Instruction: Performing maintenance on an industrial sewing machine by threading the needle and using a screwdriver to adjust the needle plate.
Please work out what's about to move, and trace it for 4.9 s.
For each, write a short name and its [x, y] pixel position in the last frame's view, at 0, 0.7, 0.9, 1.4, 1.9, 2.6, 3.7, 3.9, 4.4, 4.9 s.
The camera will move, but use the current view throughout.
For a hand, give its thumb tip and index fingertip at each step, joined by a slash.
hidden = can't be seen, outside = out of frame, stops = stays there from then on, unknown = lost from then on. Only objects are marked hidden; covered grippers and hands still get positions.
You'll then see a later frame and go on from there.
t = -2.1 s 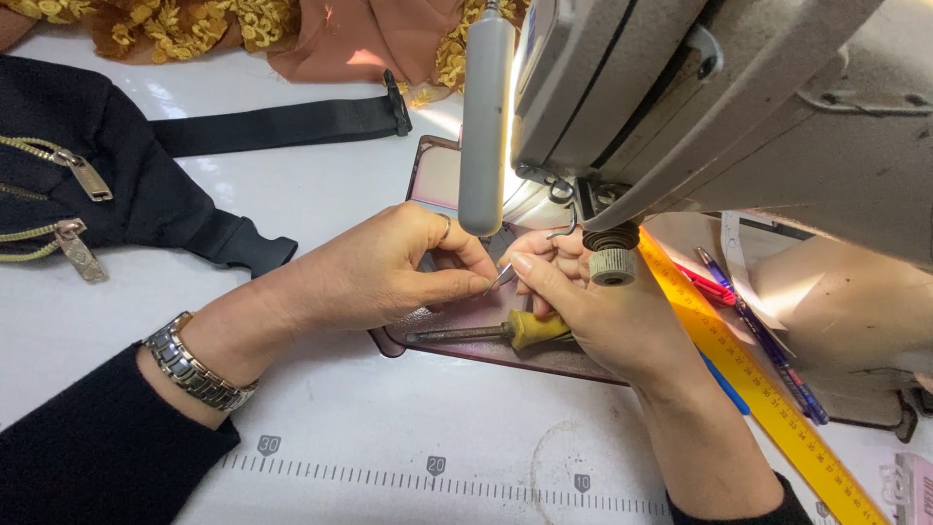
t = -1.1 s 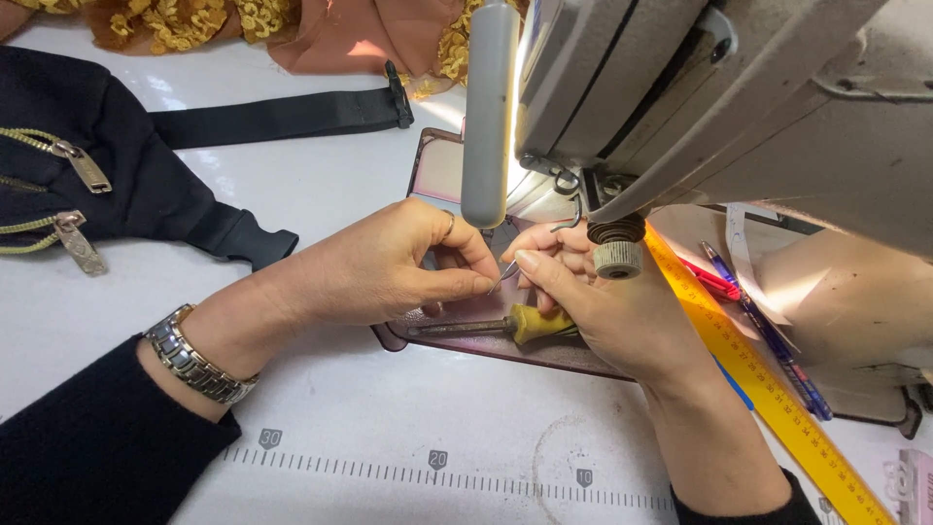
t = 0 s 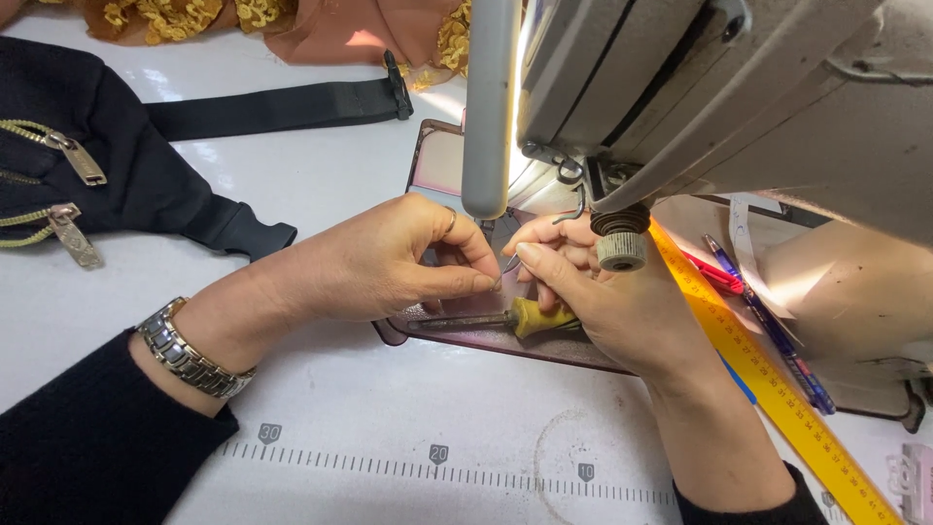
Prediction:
small metal presser foot: [509, 265] [507, 269] [506, 268] [504, 267] [484, 249] [495, 210] stops
left hand: [491, 284]/[490, 303] [495, 272]/[495, 292] [497, 275]/[496, 291] [494, 274]/[496, 284] [482, 239]/[478, 255] [489, 226]/[487, 236] [489, 219]/[479, 225] stops
right hand: [526, 248]/[512, 264] [515, 256]/[505, 265] [513, 260]/[505, 268] [514, 259]/[505, 274] [565, 347]/[545, 298] [549, 337]/[534, 307] stops

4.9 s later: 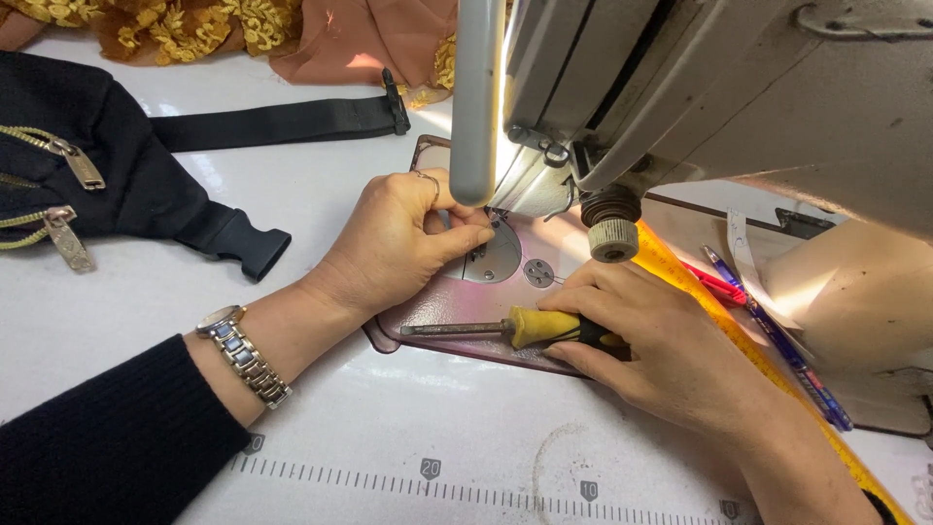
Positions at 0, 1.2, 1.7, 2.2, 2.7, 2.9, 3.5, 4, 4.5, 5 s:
yellow and black screwdriver: [526, 327] [526, 327] [526, 328] [633, 278] [638, 274] [636, 276] [627, 282] [625, 283] [620, 283] [610, 290]
left hand: [487, 234]/[481, 238] [489, 228]/[477, 234] [491, 225]/[460, 235] [493, 223]/[450, 234] stops
right hand: [549, 350]/[532, 322] [551, 351]/[531, 322] [557, 354]/[534, 320] [679, 304]/[655, 284] [657, 319]/[661, 280] [655, 320]/[657, 289] [654, 317]/[650, 298] [656, 315]/[645, 302] [652, 316]/[641, 305] [651, 316]/[633, 324]

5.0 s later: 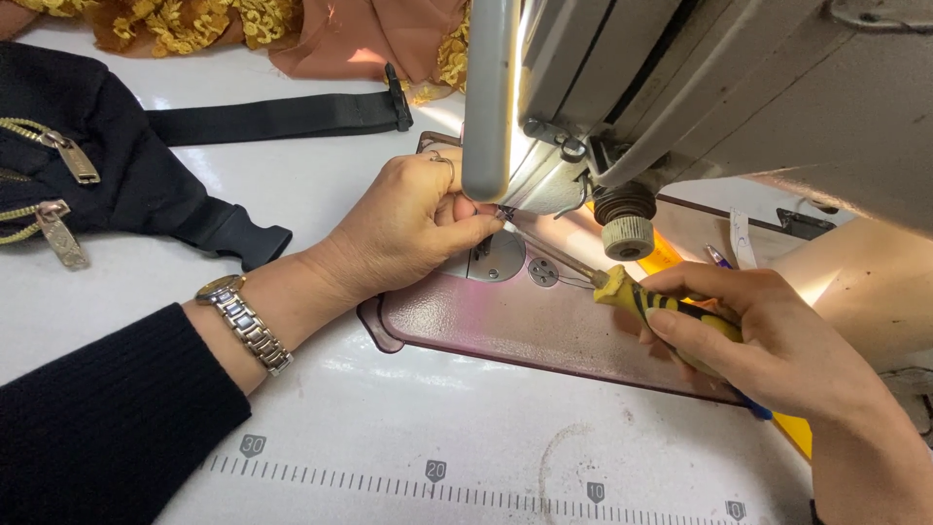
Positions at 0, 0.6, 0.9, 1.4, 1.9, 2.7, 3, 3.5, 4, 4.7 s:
right hand: [655, 313]/[637, 322] [662, 311]/[648, 320] [661, 310]/[643, 316] [646, 334]/[672, 310] [655, 312]/[639, 287] [661, 311]/[632, 341] [642, 355]/[662, 328] [670, 306]/[648, 300] [657, 321]/[656, 355] [660, 317]/[648, 268]

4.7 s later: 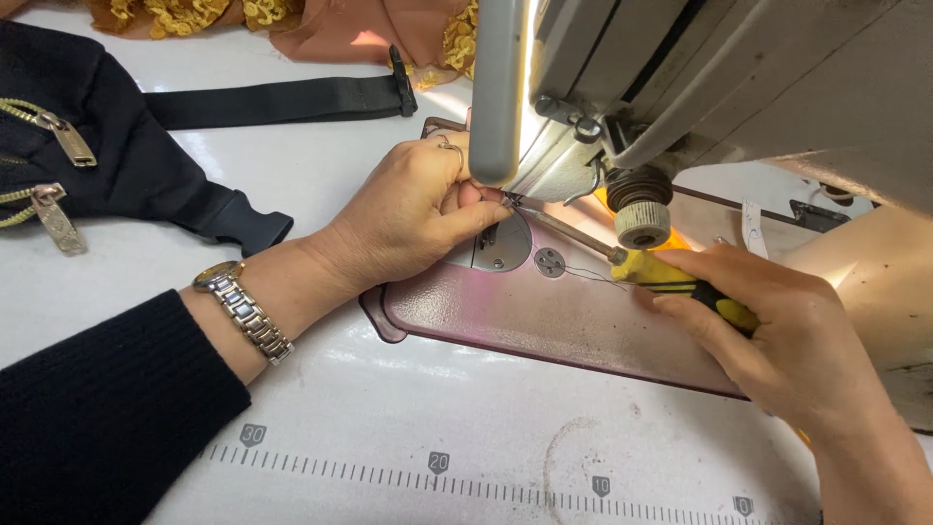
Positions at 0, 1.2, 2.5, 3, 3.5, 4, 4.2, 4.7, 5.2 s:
yellow and black screwdriver: [633, 265] [621, 290] [615, 293] [615, 277] [636, 276] [628, 276] [618, 285] stops
small metal presser foot: [510, 201] [513, 205] [510, 208] [510, 207] [509, 207] [511, 205] [508, 206] [496, 218] [498, 221]
left hand: [503, 205]/[459, 217] [505, 208]/[459, 216] [507, 206]/[458, 216] [506, 206]/[457, 217] [503, 209]/[456, 217] [503, 206]/[458, 215] [503, 209]/[458, 217] [483, 207]/[472, 209] [491, 219]/[497, 214]
right hand: [669, 309]/[658, 260] [653, 353]/[657, 320] [644, 310]/[632, 344] [638, 333]/[649, 311] [662, 324]/[679, 285] [649, 321]/[671, 280] [639, 322]/[636, 314] [639, 318]/[630, 300] [641, 316]/[630, 305]

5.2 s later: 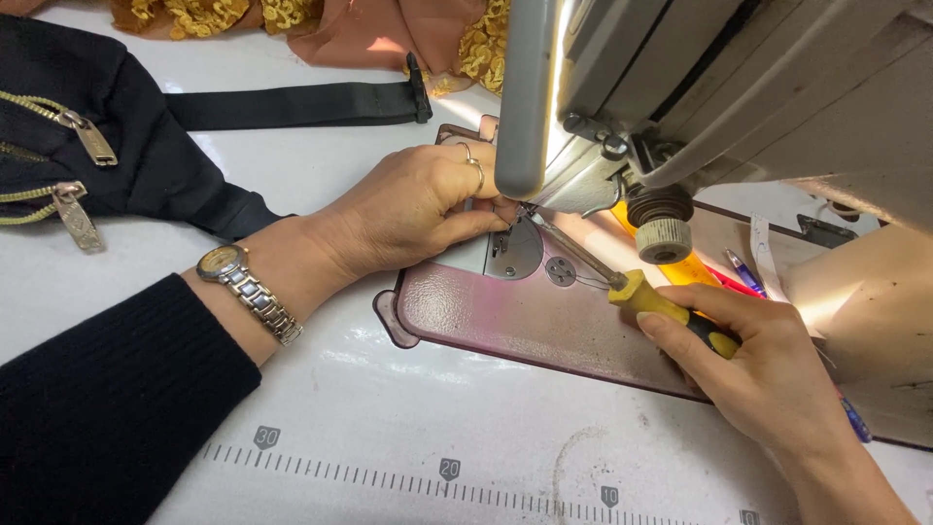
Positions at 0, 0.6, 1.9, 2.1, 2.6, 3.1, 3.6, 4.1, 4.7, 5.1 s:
yellow and black screwdriver: [631, 290] [630, 291] [622, 289] [623, 287] [761, 243] [716, 253] [731, 255] stops
thin dark sewing thread: hidden hidden hidden hidden [624, 285] [624, 285] [591, 302] [549, 324] [540, 302] [551, 288]
left hand: [503, 222]/[510, 217] [509, 217]/[505, 212] [519, 208]/[464, 222] [521, 207]/[471, 222] [518, 235]/[505, 220] [517, 281]/[499, 280] [505, 279]/[479, 281] [543, 318]/[586, 291] [516, 289]/[509, 304] [510, 267]/[494, 288]
right hand: [649, 322]/[638, 310] [647, 322]/[637, 310] [637, 312]/[619, 309] [639, 310]/[621, 312] [763, 274]/[757, 290] [723, 275]/[740, 272] [544, 255]/[556, 226] [549, 352]/[591, 369] [542, 305]/[545, 315] [552, 279]/[549, 283]

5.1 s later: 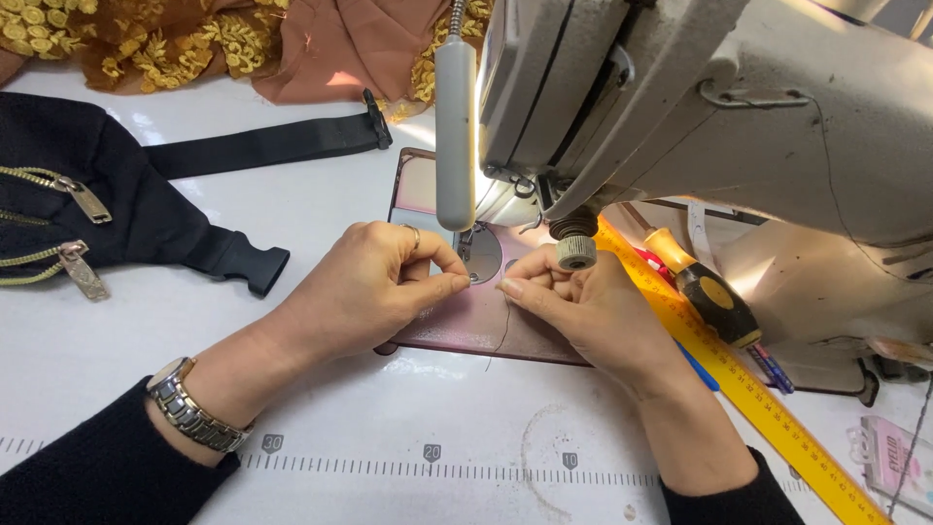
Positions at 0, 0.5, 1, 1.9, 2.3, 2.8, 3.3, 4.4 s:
thin dark sewing thread: [503, 296] [479, 286] [503, 278] [500, 278] [498, 281] [499, 282] [503, 281] [509, 314]
left hand: [466, 282]/[454, 301] [467, 282]/[464, 297] [442, 251]/[449, 259] [445, 247]/[455, 251] [446, 247]/[454, 251] [448, 246]/[455, 251] [451, 243]/[458, 247] [455, 235]/[460, 241]
right hand: [504, 288]/[503, 291] [485, 286]/[486, 299] [517, 238]/[526, 228] [467, 218]/[479, 225] [467, 221]/[479, 235] [475, 229]/[487, 242] [485, 234]/[500, 254] [484, 251]/[479, 241]

